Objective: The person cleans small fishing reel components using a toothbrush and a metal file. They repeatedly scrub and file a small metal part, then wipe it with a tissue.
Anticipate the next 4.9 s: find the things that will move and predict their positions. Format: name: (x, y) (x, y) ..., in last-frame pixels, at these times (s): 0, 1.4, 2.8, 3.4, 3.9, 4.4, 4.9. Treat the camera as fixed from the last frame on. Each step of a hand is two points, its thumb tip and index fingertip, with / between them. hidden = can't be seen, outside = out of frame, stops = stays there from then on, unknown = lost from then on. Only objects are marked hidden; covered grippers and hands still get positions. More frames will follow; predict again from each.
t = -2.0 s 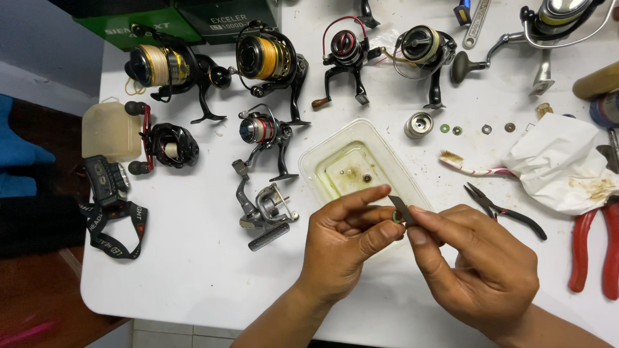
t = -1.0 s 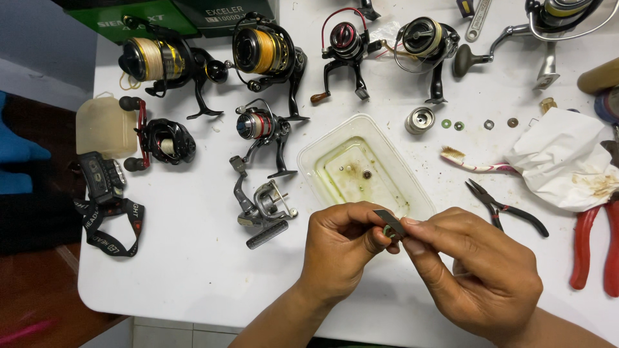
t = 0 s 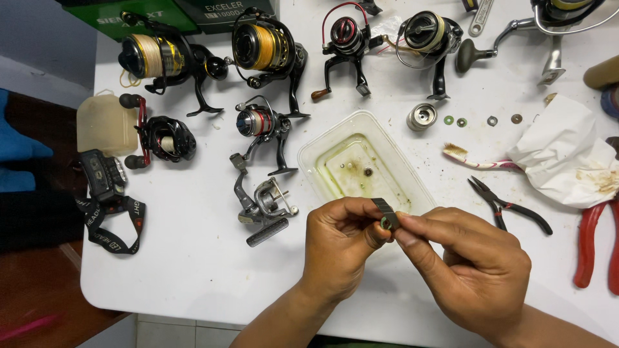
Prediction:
flat dark metal blade: (386, 213) (392, 220) (388, 229) (384, 227) (382, 225) (383, 227) (472, 214)
small round bearing with green seal: (386, 223) (381, 217) (377, 224) (373, 223) (371, 223) (374, 226) (462, 212)
left hand: (390, 228)/(382, 214) (384, 224)/(374, 208) (382, 231)/(368, 230) (378, 230)/(365, 231) (372, 227)/(361, 228) (375, 230)/(364, 230) (465, 221)/(467, 203)
right hand: (399, 236)/(401, 216) (404, 241)/(412, 213) (400, 248)/(404, 223) (401, 241)/(396, 221) (400, 240)/(397, 221) (414, 240)/(398, 219) (477, 232)/(493, 214)

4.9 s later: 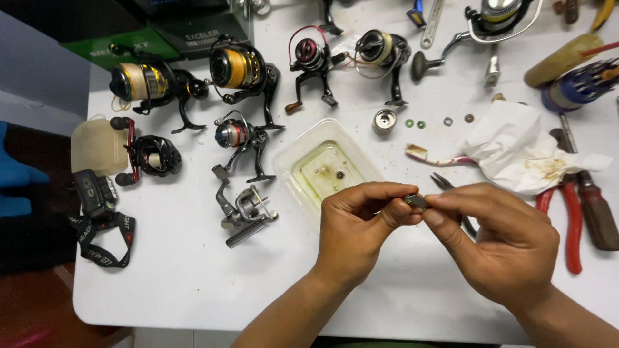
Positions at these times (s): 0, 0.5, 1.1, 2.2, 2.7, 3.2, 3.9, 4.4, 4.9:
flat dark metal blade: (418, 201) (435, 205) (433, 208) (438, 227) (432, 225) (434, 225) (432, 226) (432, 228) (429, 232)
small round bearing with green seal: (409, 200) (426, 205) (422, 209) (430, 227) (422, 226) (427, 224) (423, 224) stops
left hand: (410, 207)/(414, 192) (429, 208)/(430, 195) (425, 209)/(424, 204) (434, 220)/(438, 217) (427, 226)/(428, 220) (429, 220)/(433, 214) (427, 229)/(426, 217) stops
right hand: (424, 217)/(434, 200) (443, 223)/(450, 198) (447, 225)/(443, 203) (445, 240)/(449, 217) (449, 236)/(447, 217) (444, 238)/(448, 216) (444, 240)/(444, 219) (440, 240)/(445, 217) (438, 246)/(439, 225)

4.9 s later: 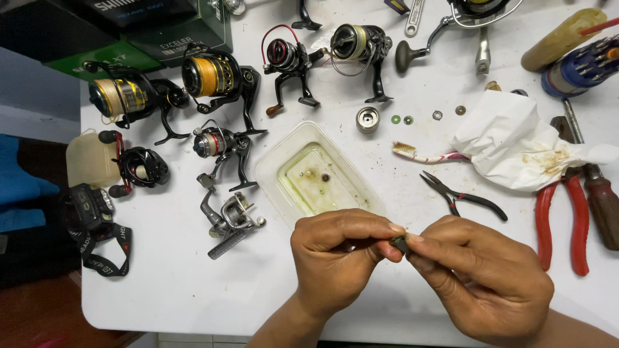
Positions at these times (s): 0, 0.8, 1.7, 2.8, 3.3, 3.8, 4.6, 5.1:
small round bearing with green seal: (396, 242) (392, 245) (394, 247) (393, 246) (396, 247) (391, 248) (390, 245) (383, 247)
left hand: (403, 239)/(395, 233) (403, 257)/(374, 232) (407, 251)/(381, 256) (402, 251)/(375, 256) (407, 257)/(377, 257) (389, 256)/(383, 240) (390, 254)/(377, 242) (394, 250)/(372, 246)
right hand: (413, 260)/(411, 238) (415, 263)/(405, 238) (415, 261)/(413, 238) (412, 261)/(411, 240) (411, 259)/(413, 239) (418, 259)/(427, 237) (408, 260)/(411, 240) (410, 267)/(417, 243)

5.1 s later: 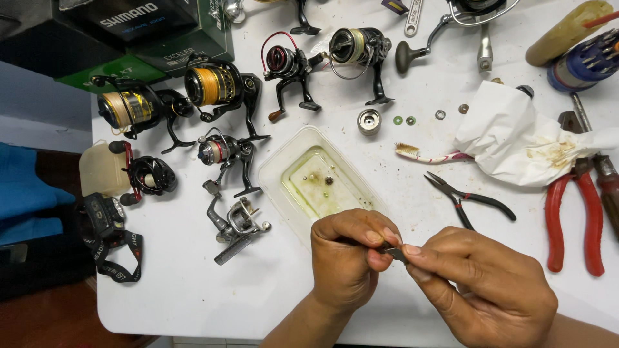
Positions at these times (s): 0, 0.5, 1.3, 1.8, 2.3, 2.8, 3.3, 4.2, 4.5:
left hand: (395, 251)/(373, 248) (392, 251)/(370, 247) (390, 252)/(370, 246) (385, 259)/(371, 245) (393, 259)/(375, 245) (383, 254)/(372, 243) (386, 255)/(373, 246) (391, 262)/(367, 255) (391, 262)/(367, 255)
right hand: (411, 268)/(416, 244) (412, 268)/(416, 246) (409, 266)/(417, 246) (411, 266)/(418, 246) (429, 267)/(430, 246) (428, 276)/(427, 254) (429, 282)/(426, 258) (411, 271)/(409, 250) (410, 274)/(405, 251)

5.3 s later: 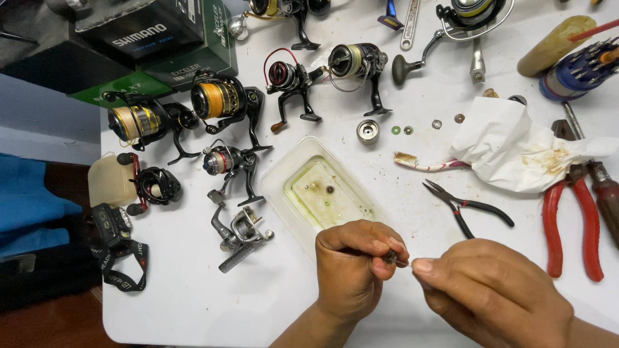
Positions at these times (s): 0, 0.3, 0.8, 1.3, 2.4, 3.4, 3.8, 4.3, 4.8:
left hand: (389, 263)/(380, 255) (387, 264)/(384, 254) (390, 265)/(389, 253) (385, 258)/(389, 246) (381, 252)/(388, 247) (383, 256)/(387, 247) (384, 257)/(386, 248) (376, 257)/(382, 247) (383, 257)/(391, 248)
right hand: (424, 280)/(424, 256) (425, 278)/(425, 258) (421, 279)/(422, 262) (411, 271)/(413, 245) (408, 271)/(412, 245) (409, 273)/(412, 249) (410, 271)/(414, 246) (411, 275)/(412, 252) (411, 274)/(415, 251)

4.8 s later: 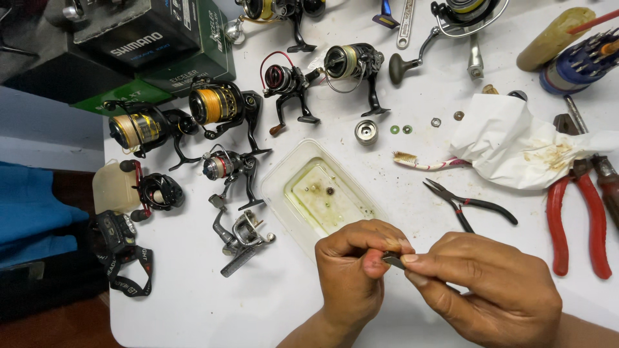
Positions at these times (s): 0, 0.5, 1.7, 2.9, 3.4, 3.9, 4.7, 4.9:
flat dark metal blade: (395, 261) (393, 259) (392, 239) (428, 183) (430, 184) (533, 126) (448, 163) (448, 161)
small round bearing with green seal: (389, 256) (387, 254) (388, 230) hidden hidden hidden hidden hidden
left hand: (381, 260)/(390, 250) (379, 257)/(388, 249) (383, 225)/(388, 222) (305, 193)/(308, 182) (302, 195)/(309, 199) (305, 187)/(311, 185) (323, 185)/(321, 180) (313, 178)/(316, 169)
right hand: (410, 276)/(413, 253) (413, 276)/(414, 251) (415, 260)/(413, 242) (438, 195)/(444, 183) (441, 194)/(447, 187) (538, 139)/(553, 126) (460, 174)/(463, 163) (462, 174)/(466, 162)

